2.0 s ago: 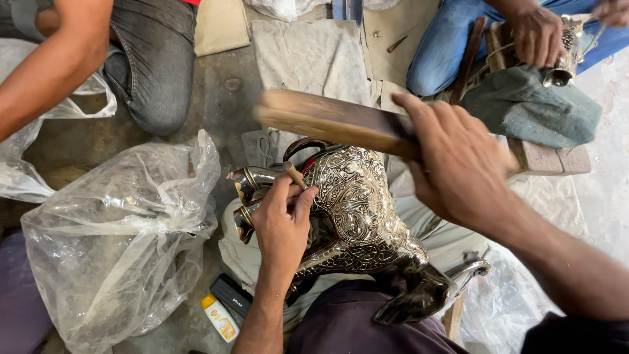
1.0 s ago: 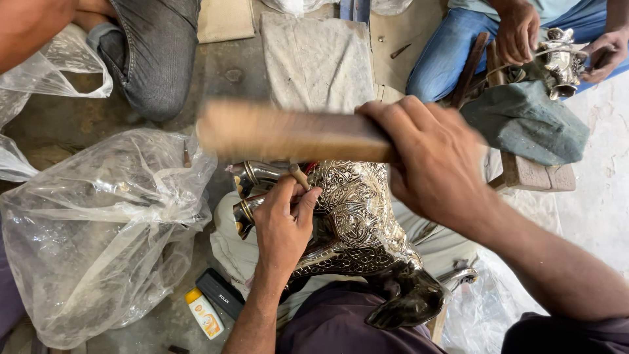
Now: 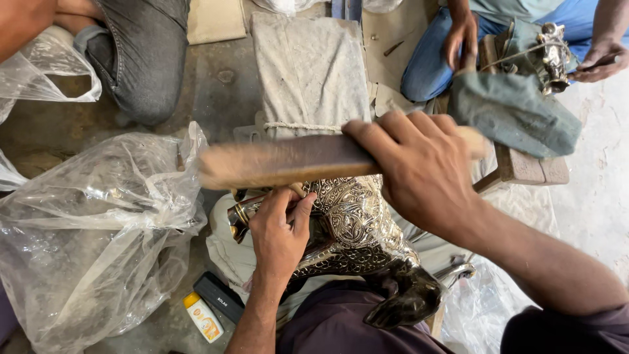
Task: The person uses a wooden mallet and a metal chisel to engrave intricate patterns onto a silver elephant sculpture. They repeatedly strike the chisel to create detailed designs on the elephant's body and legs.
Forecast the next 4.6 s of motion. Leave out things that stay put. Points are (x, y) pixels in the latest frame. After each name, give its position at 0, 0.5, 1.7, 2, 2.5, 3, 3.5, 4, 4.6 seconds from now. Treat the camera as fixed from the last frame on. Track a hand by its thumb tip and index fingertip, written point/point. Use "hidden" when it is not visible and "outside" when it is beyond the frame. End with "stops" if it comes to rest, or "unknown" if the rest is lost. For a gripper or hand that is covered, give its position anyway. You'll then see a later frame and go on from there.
long wooden mallet: (344, 155) (367, 162) (350, 175) (314, 189) (315, 203) (313, 225) (368, 207) (332, 210) (350, 176)
left hand: (314, 195)/(301, 192) (314, 195)/(302, 195) (313, 204)/(301, 204) (312, 208)/(302, 204) (305, 218)/(301, 213) (313, 225)/(306, 215) (309, 218)/(304, 207) (307, 221)/(306, 219) (311, 203)/(299, 202)
right hand: (376, 152)/(358, 129) (372, 150)/(360, 135) (391, 185)/(393, 158) (374, 193)/(364, 159) (369, 184)/(359, 172) (376, 197)/(367, 182) (382, 199)/(387, 185) (385, 190)/(380, 175) (391, 194)/(393, 156)

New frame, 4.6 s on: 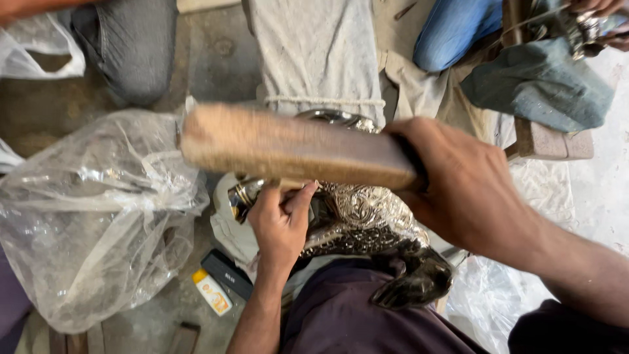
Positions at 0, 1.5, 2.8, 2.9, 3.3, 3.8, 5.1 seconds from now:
long wooden mallet: (349, 157) (308, 170) (482, 159) (464, 154) (439, 160) (494, 131) (493, 131)
small metal chisel: (293, 185) hidden (321, 151) (338, 147) (352, 151) (355, 152) (362, 155)
left hand: (308, 185)/(296, 184) (308, 197)/(299, 194) (333, 166)/(328, 143) (341, 167)/(340, 133) (343, 167)/(352, 143) (339, 164)/(355, 147) (339, 168)/(358, 147)
right hand: (393, 176)/(396, 135) (355, 162)/(343, 139) (443, 196)/(461, 182) (436, 195)/(454, 179) (452, 165)/(450, 144) (459, 161)/(469, 136) (455, 167)/(463, 147)

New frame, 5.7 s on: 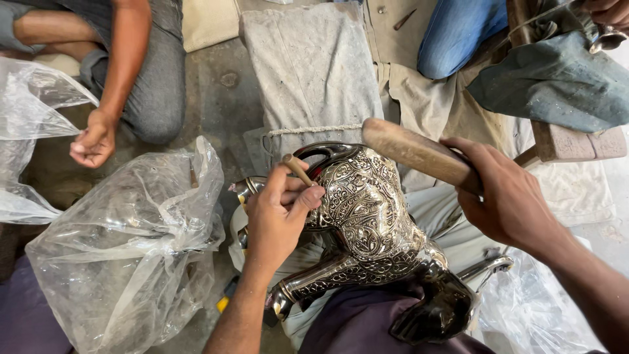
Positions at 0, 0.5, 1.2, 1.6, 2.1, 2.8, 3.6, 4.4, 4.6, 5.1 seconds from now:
long wooden mallet: (447, 167) (470, 145) (416, 107) (404, 113) (399, 116) (431, 123) (437, 89) (430, 111) (441, 138) (448, 136)
small metal chisel: (300, 172) (307, 167) (305, 171) (307, 170) (309, 170) (313, 175) (319, 181) (321, 182) (323, 181) (327, 178)
left hand: (319, 185)/(306, 168) (323, 184)/(310, 173) (325, 187)/(308, 179) (325, 186)/(312, 175) (325, 186)/(314, 174) (327, 187)/(316, 175) (333, 195)/(317, 179) (333, 198)/(319, 182) (334, 198)/(321, 179) (335, 197)/(323, 176)
right hand: (467, 186)/(450, 144) (478, 150)/(443, 123) (413, 116)/(385, 87) (420, 126)/(395, 91) (422, 119)/(406, 101) (424, 125)/(398, 98) (461, 136)/(444, 88) (463, 139)/(435, 107) (459, 140)/(437, 107) (476, 152)/(455, 117)

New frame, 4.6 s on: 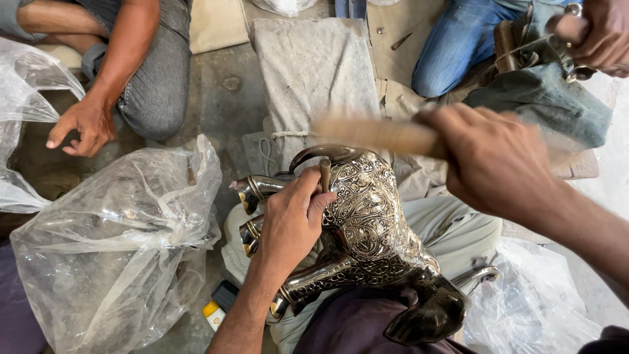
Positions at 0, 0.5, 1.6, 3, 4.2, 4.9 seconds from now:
long wooden mallet: (437, 141) (444, 139) (466, 138) (398, 142) (419, 147) (413, 168)
small metal chisel: (325, 176) (329, 173) (301, 203) (303, 207) (294, 205) hidden
left hand: (335, 193)/(323, 174) (335, 193)/(325, 171) (319, 201)/(306, 197) (321, 204)/(312, 205) (314, 201)/(305, 197) (323, 217)/(313, 223)
right hand: (454, 144)/(435, 112) (469, 155)/(451, 122) (449, 139)/(420, 119) (389, 135)/(365, 124) (423, 140)/(399, 120) (377, 172)/(351, 161)

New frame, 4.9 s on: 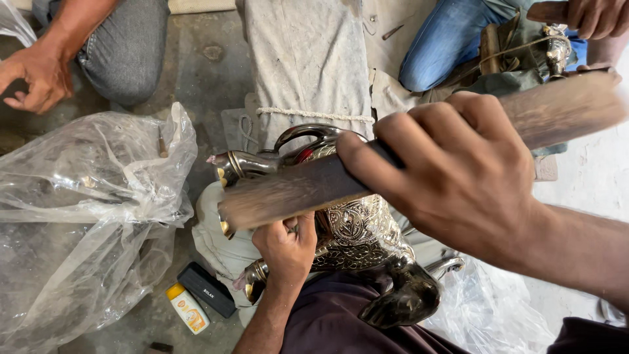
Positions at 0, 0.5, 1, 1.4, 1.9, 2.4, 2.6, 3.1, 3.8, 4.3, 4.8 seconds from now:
long wooden mallet: (418, 155) (403, 169) (381, 183) (365, 185) (407, 180) (349, 173) (432, 167) (462, 192) (464, 210) (459, 155) (444, 171)
small metal chisel: hidden hidden hidden hidden hidden hidden hidden (229, 255) (292, 201) (325, 190) (328, 189)
left hand: (309, 204)/(298, 209) (309, 206)/(301, 219) (305, 209)/(301, 227) (308, 211)/(304, 213) (310, 205)/(303, 220) (303, 205)/(294, 204) (304, 203)/(293, 207) (256, 256)/(233, 241) (304, 205)/(292, 183) (333, 202)/(326, 179) (333, 202)/(326, 179)
right hand: (378, 158)/(354, 143) (380, 156)/(367, 133) (384, 168)/(365, 143) (391, 170)/(379, 146) (403, 177)/(376, 145) (377, 157)/(355, 106) (355, 161)/(338, 116) (442, 209)/(456, 206) (451, 214)/(445, 214) (437, 192)/(453, 175) (450, 179)/(453, 152)

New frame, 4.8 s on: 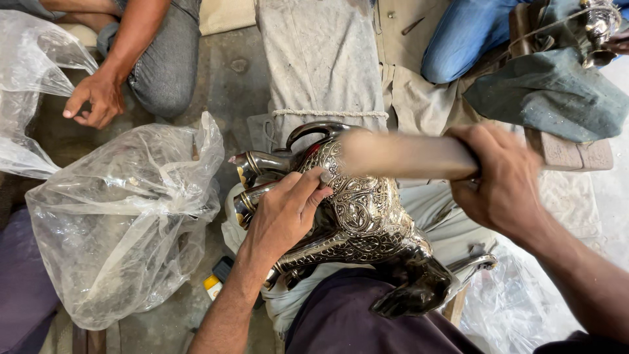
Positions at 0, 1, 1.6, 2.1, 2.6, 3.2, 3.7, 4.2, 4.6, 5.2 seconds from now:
long wooden mallet: (442, 157) (445, 167) (452, 172) (428, 163) (381, 182) (421, 175) (427, 177) (385, 190) (382, 192) (379, 205)
small metal chisel: (325, 180) (326, 181) (301, 190) (279, 198) hidden hidden hidden hidden hidden (301, 207)
left hand: (330, 193)/(323, 171) (331, 191)/(328, 171) (332, 191)/(330, 171) (303, 195)/(293, 192) (313, 214)/(309, 215) (310, 216)/(310, 211) (309, 214)/(311, 211) (313, 218)/(311, 212) stops
right hand: (450, 165)/(449, 137) (461, 173)/(458, 148) (472, 175)/(462, 155) (439, 181)/(447, 145) (394, 178)/(361, 145) (375, 179)/(366, 150) (382, 178)/(362, 159) (381, 189)/(363, 163) (376, 191)/(356, 162) (396, 184)/(372, 165)

